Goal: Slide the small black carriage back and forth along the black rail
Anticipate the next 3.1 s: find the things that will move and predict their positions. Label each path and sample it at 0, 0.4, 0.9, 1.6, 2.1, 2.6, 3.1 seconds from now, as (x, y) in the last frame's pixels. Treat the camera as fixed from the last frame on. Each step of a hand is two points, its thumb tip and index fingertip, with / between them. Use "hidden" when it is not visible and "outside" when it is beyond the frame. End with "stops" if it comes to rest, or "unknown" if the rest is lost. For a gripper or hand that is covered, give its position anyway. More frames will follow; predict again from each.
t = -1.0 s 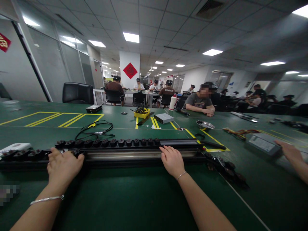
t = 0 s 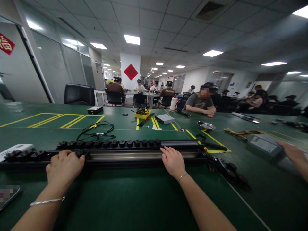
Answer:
left hand: (84, 154)/(75, 154) (85, 155)/(76, 156) (85, 154)/(78, 152) (85, 153)/(78, 151) (87, 153)/(80, 151) stops

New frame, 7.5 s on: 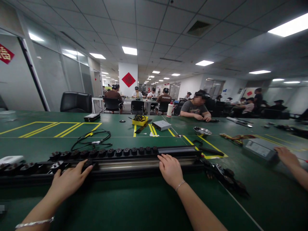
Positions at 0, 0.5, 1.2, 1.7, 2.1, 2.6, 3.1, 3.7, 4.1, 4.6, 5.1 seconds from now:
small black carriage: (89, 164) (89, 164) (88, 164) (91, 164) (93, 164) (94, 164) (94, 164) (95, 164) (96, 163) stops

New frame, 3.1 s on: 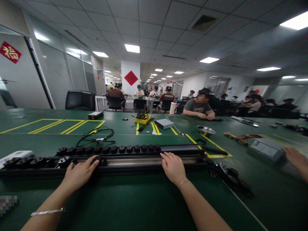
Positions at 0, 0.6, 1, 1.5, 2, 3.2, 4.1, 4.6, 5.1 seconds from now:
small black carriage: (99, 160) (100, 160) (100, 159) (102, 159) (103, 159) (105, 160) stops
left hand: (95, 163)/(98, 157) (95, 164)/(100, 158) (95, 164)/(102, 160) (99, 162)/(102, 157) (100, 162)/(101, 157) (102, 163)/(102, 156) (103, 163)/(103, 157) (103, 163)/(102, 156) (107, 163)/(105, 157)

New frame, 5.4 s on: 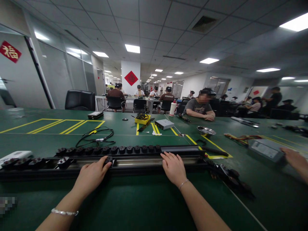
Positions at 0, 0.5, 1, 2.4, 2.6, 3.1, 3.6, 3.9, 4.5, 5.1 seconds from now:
small black carriage: (109, 160) (110, 160) (111, 160) (112, 160) (113, 160) (115, 160) stops
left hand: (109, 164)/(107, 157) (109, 164)/(107, 157) (110, 164)/(109, 156) (111, 163)/(110, 157) (112, 163)/(110, 156) (114, 164)/(112, 157) (114, 163)/(112, 157) (114, 163)/(113, 157) stops

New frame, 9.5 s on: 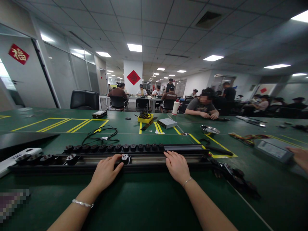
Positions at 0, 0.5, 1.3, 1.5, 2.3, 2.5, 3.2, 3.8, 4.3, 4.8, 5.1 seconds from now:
small black carriage: (125, 158) (126, 158) (126, 158) (127, 158) (129, 158) (129, 158) (130, 158) (131, 158) (132, 158) stops
left hand: (122, 162)/(122, 156) (122, 163)/(122, 157) (123, 164)/(124, 157) (124, 165)/(125, 157) (126, 168)/(127, 162) (127, 169)/(127, 163) (126, 168)/(127, 162) (126, 168)/(128, 162) stops

